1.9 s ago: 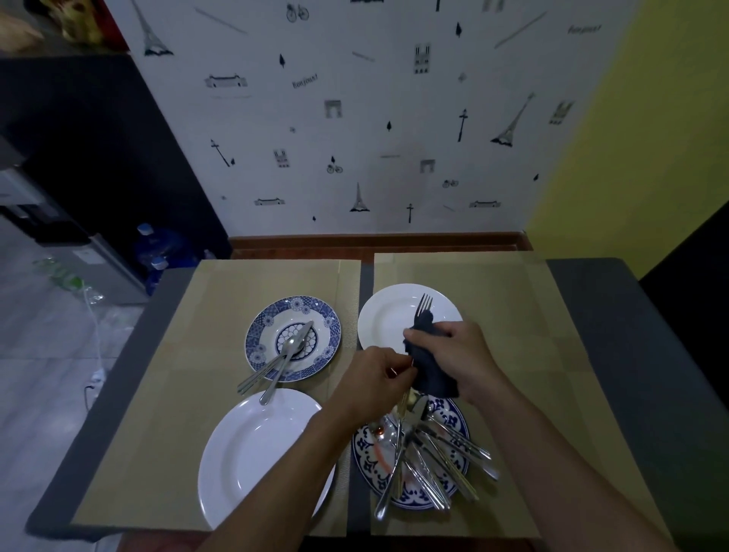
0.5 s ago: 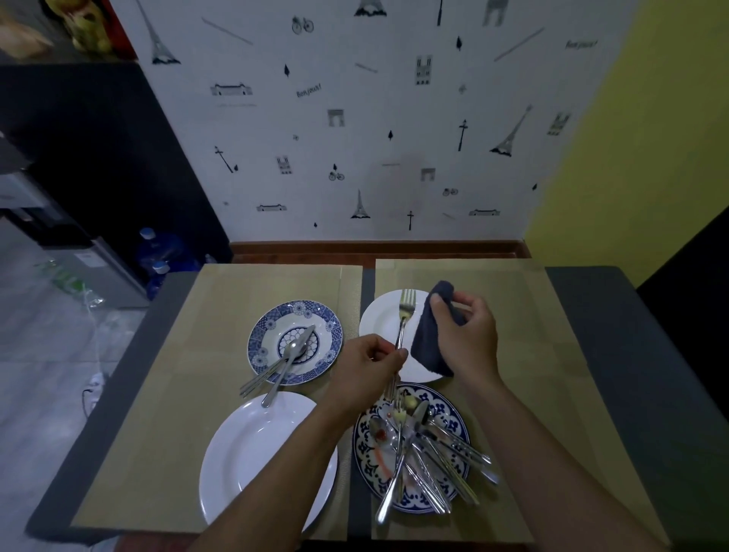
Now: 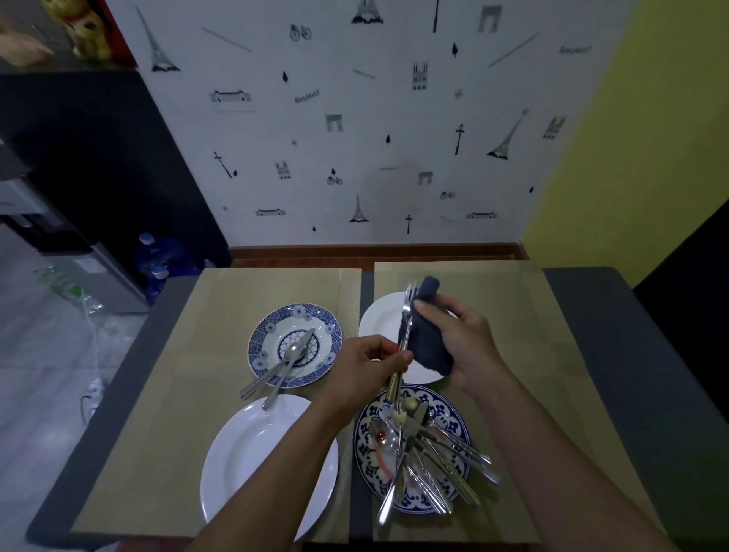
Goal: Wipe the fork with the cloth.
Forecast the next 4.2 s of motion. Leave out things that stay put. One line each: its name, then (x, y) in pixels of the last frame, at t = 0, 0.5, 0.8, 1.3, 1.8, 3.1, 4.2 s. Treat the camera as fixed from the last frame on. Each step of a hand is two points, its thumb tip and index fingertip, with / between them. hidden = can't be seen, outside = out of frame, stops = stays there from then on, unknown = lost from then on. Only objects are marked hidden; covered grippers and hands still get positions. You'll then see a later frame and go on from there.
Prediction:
dark blue cloth: (428, 330) (423, 350) (410, 366) (407, 343) (422, 353) (398, 349) (410, 354)
silver fork: (402, 341) (407, 352) (397, 363) (394, 335) (411, 331) (306, 352) (297, 361)
left hand: (408, 351)/(406, 360) (390, 328)/(393, 336) (386, 307)/(387, 315) (391, 315)/(388, 318) (408, 356)/(403, 356) (309, 381)/(311, 396) (320, 380)/(318, 387)
right hand: (411, 307)/(420, 296) (404, 321)/(408, 315) (386, 349)/(389, 342) (400, 348)/(393, 349) (408, 326)/(406, 319) (391, 321)/(393, 324) (402, 322)/(401, 325)

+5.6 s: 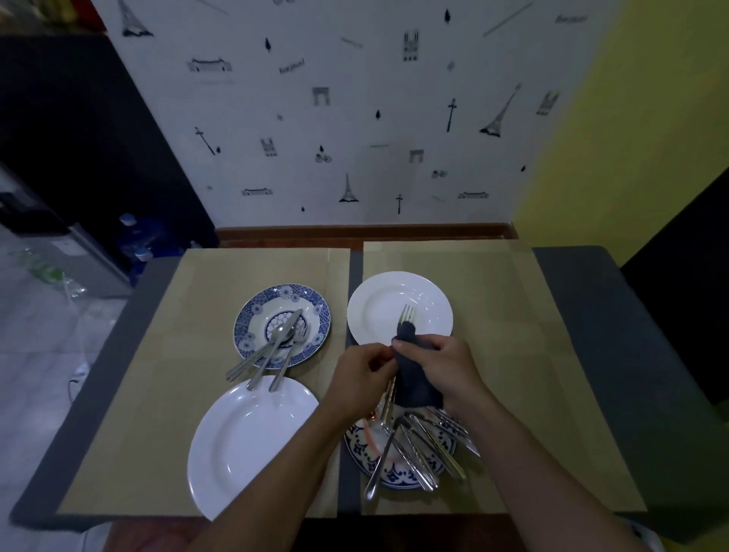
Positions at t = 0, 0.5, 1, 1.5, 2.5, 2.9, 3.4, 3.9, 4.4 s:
dark blue cloth: (412, 368) (425, 337) (430, 316) (412, 337) (394, 317) (400, 331) (415, 329) (397, 322) (397, 332)
silver fork: (395, 364) (393, 360) (392, 356) (400, 337) (395, 332) (392, 338) (388, 344) (375, 352) (318, 348)
left hand: (395, 358)/(401, 365) (397, 351)/(402, 357) (395, 344)/(400, 349) (402, 333)/(404, 349) (376, 293)/(382, 293) (387, 308)/(402, 306) (395, 336)/(394, 320) (384, 330)/(394, 334) (324, 334)/(330, 343)
right hand: (391, 343)/(399, 343) (412, 309)/(435, 303) (427, 294)/(434, 282) (402, 316)/(402, 329) (387, 308)/(383, 316) (392, 299)/(385, 299) (404, 298)/(404, 300) (387, 301)/(389, 284) (387, 311)/(399, 293)

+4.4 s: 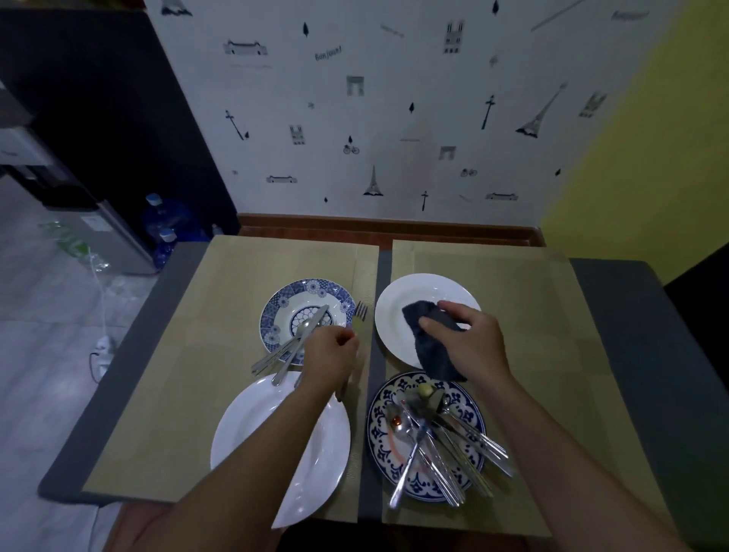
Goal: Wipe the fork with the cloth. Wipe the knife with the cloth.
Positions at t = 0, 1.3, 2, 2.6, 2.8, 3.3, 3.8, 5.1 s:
dark blue cloth: (433, 341) (448, 349) (461, 387) (433, 396) (436, 375) (444, 346) (429, 359) (435, 351)
silver fork: (351, 351) (310, 346) stops
silver table knife: (417, 446) (417, 446) (412, 447) (414, 378) (421, 379) (419, 394) (417, 352) (424, 339)
left hand: (355, 336)/(361, 346) (351, 356)/(351, 365) (414, 452)/(406, 462) (413, 384)/(412, 401) (420, 387)/(418, 401) (424, 393)/(422, 404) (413, 367)/(401, 383) (422, 359)/(418, 358)
right hand: (425, 318)/(437, 301) (462, 324)/(451, 313) (478, 357)/(468, 348) (418, 370)/(418, 362) (419, 347)/(427, 340) (434, 318)/(443, 318) (415, 329)/(424, 330) (424, 326)/(430, 336)

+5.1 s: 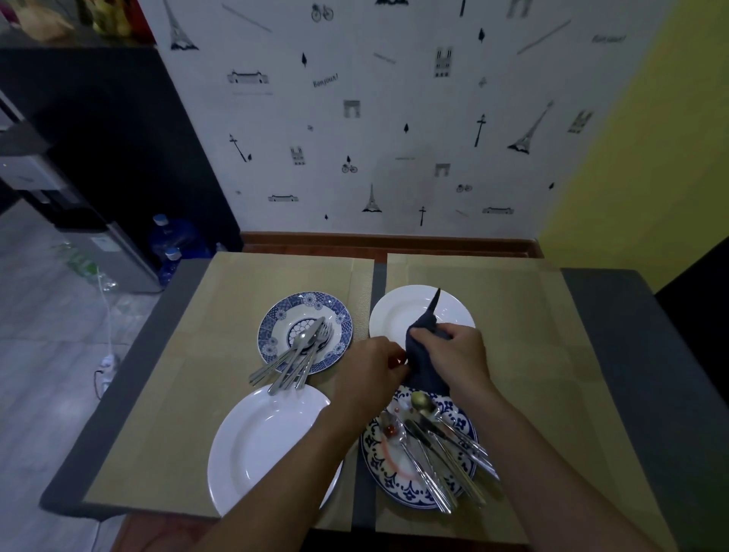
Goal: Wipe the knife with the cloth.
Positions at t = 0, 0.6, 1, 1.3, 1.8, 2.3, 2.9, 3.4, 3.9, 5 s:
dark blue cloth: (423, 357) (426, 365) (412, 410) (420, 362) (429, 355) (422, 326) (383, 341) (385, 341) (401, 346) (414, 348)
silver table knife: (411, 345) (410, 360) (392, 347) (405, 350) (411, 353) (361, 360) (290, 352) (294, 347) (290, 348) (285, 347)
left hand: (410, 365)/(407, 365) (406, 310)/(408, 312) (391, 297)/(394, 302) (399, 312)/(406, 314) (410, 373)/(413, 360) (357, 371)/(362, 368) (284, 360)/(289, 365) (286, 358)/(285, 367) (286, 358)/(286, 364) (274, 360)/(274, 360)
right hand: (412, 333)/(418, 342) (407, 338)/(406, 332) (386, 384)/(387, 376) (403, 330)/(402, 324) (415, 321)/(419, 318) (423, 297)/(426, 295) (376, 311)/(378, 310) (380, 312)/(382, 309) (394, 318)/(396, 316) (407, 319)/(410, 316)

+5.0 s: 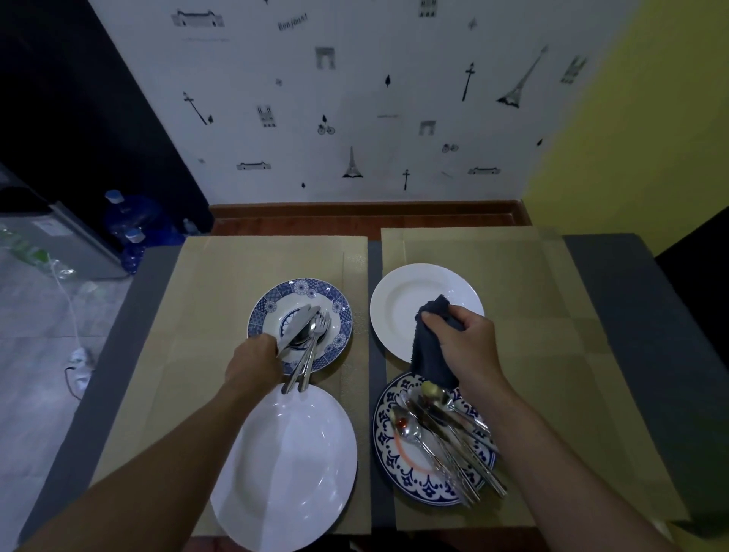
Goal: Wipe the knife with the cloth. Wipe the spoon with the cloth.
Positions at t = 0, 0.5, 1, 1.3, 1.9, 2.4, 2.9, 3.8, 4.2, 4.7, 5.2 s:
dark blue cloth: (432, 344) (462, 355) (489, 376) (488, 376) (453, 401) (450, 383) (450, 373) (446, 338) (450, 337) (459, 347) (456, 325)
silver spoon: (428, 455) (428, 455) (430, 458) (418, 459) (424, 416) (423, 395) (420, 381) (423, 363) (429, 355) (422, 340) (428, 353)
left hand: (270, 360)/(270, 360) (339, 359)/(332, 365) (431, 440)/(421, 436) (427, 460)/(407, 458) (429, 403)/(428, 427) (430, 384)/(429, 406) (429, 378)/(438, 388) (433, 352)/(437, 363) (438, 353)/(445, 355) (434, 345)/(437, 339) (436, 359)/(428, 372)
right hand: (422, 313)/(424, 309) (455, 318)/(454, 323) (483, 339)/(481, 339) (478, 341)/(480, 347) (430, 376)/(436, 372) (426, 357)/(439, 348) (426, 349)/(439, 342) (432, 316)/(434, 298) (443, 306)/(444, 292) (448, 310)/(446, 312) (436, 296)/(447, 275)

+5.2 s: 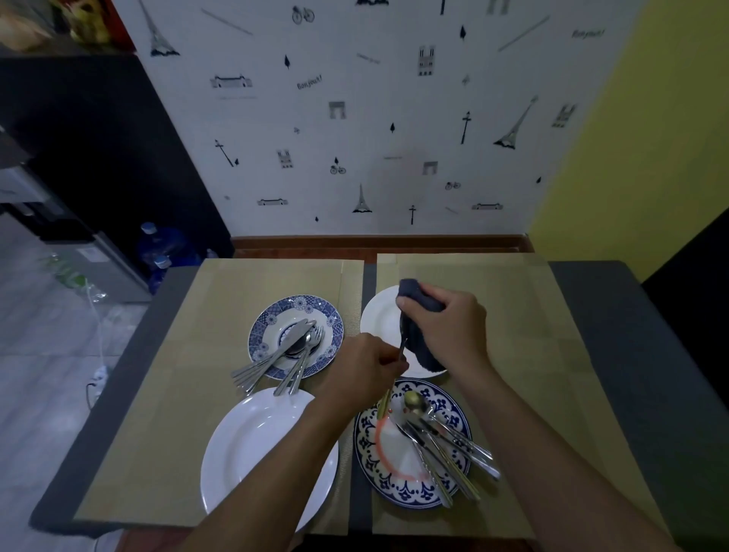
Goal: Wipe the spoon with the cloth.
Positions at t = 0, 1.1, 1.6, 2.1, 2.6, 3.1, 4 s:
dark blue cloth: (418, 326) (418, 357) (407, 376) (406, 376) (428, 373) (436, 334) (385, 347)
silver spoon: (398, 353) (394, 368) (381, 353) (390, 359) (384, 332) (410, 332) (378, 298)
left hand: (404, 358)/(397, 370) (388, 316)/(387, 314) (360, 295)/(363, 298) (359, 307)/(359, 306) (328, 309)/(331, 295) (369, 353)/(367, 347) (359, 340)/(368, 349)
right hand: (399, 298)/(412, 283) (393, 329)/(395, 324) (400, 343)/(387, 346) (379, 347)/(383, 335) (420, 345)/(417, 346) (445, 313)/(446, 318) (374, 315)/(375, 313)

